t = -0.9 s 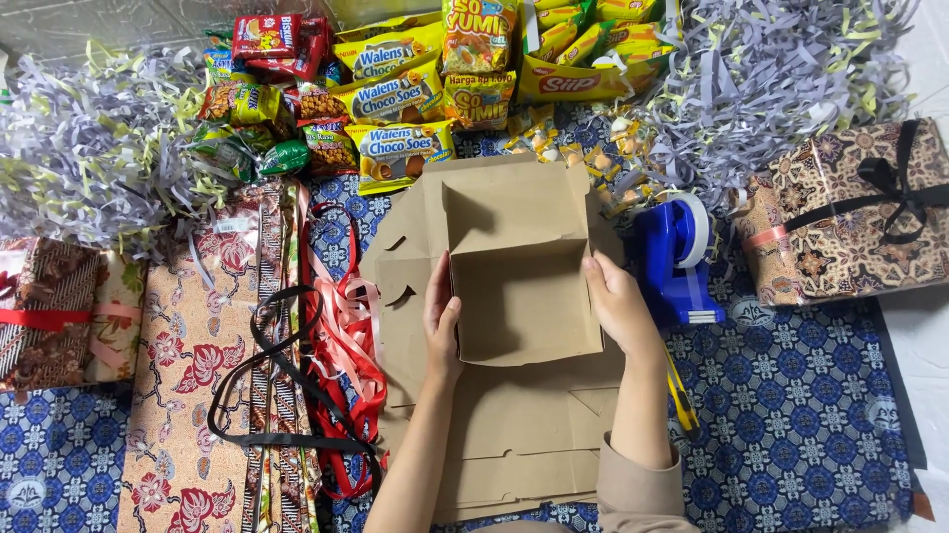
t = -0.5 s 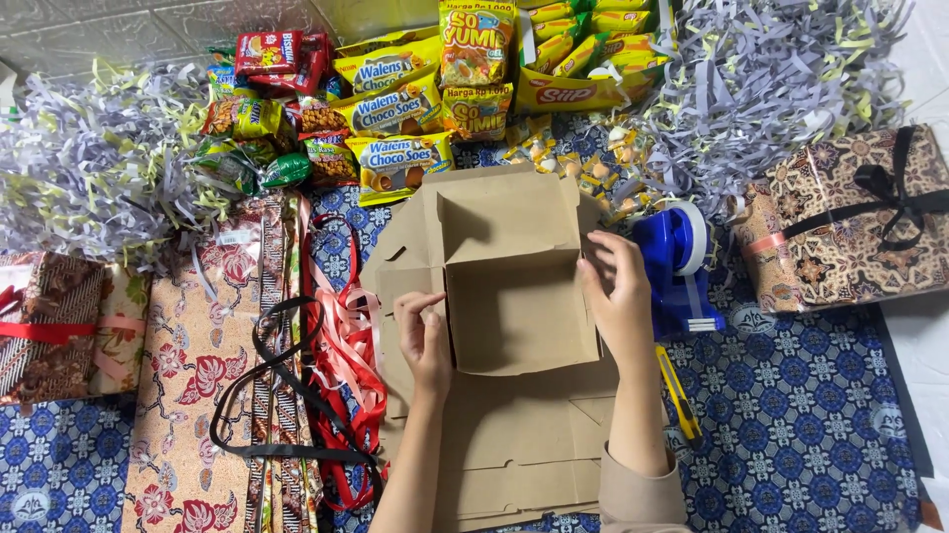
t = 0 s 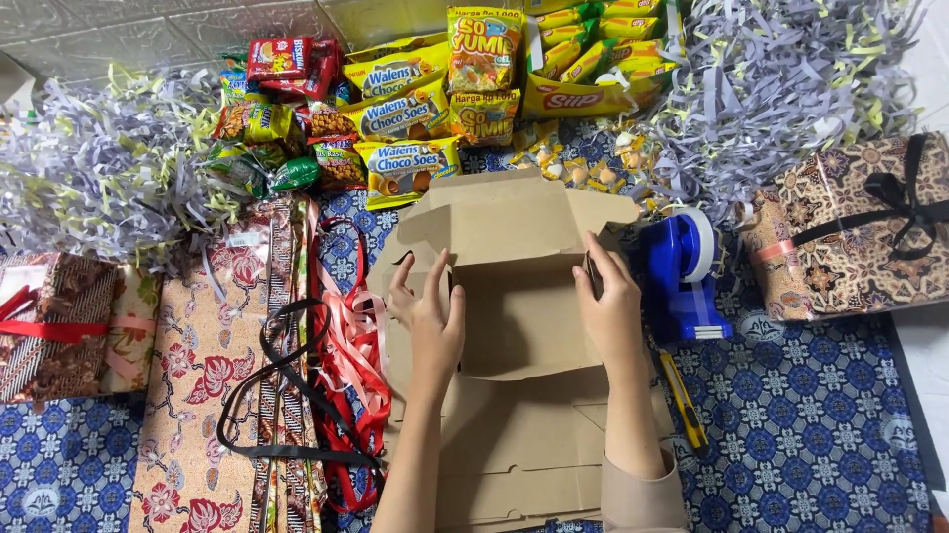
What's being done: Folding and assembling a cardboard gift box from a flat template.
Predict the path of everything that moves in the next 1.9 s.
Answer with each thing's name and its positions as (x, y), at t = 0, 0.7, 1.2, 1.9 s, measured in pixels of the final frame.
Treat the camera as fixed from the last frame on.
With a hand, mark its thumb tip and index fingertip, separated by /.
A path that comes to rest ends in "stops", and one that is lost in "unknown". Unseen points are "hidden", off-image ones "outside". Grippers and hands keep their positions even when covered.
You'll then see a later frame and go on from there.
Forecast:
left hand: (459, 290)/(449, 252) (447, 289)/(448, 259) (452, 294)/(436, 255) (469, 334)/(446, 290)
right hand: (578, 265)/(585, 229) (582, 267)/(578, 236) (583, 265)/(590, 234) (586, 296)/(593, 282)

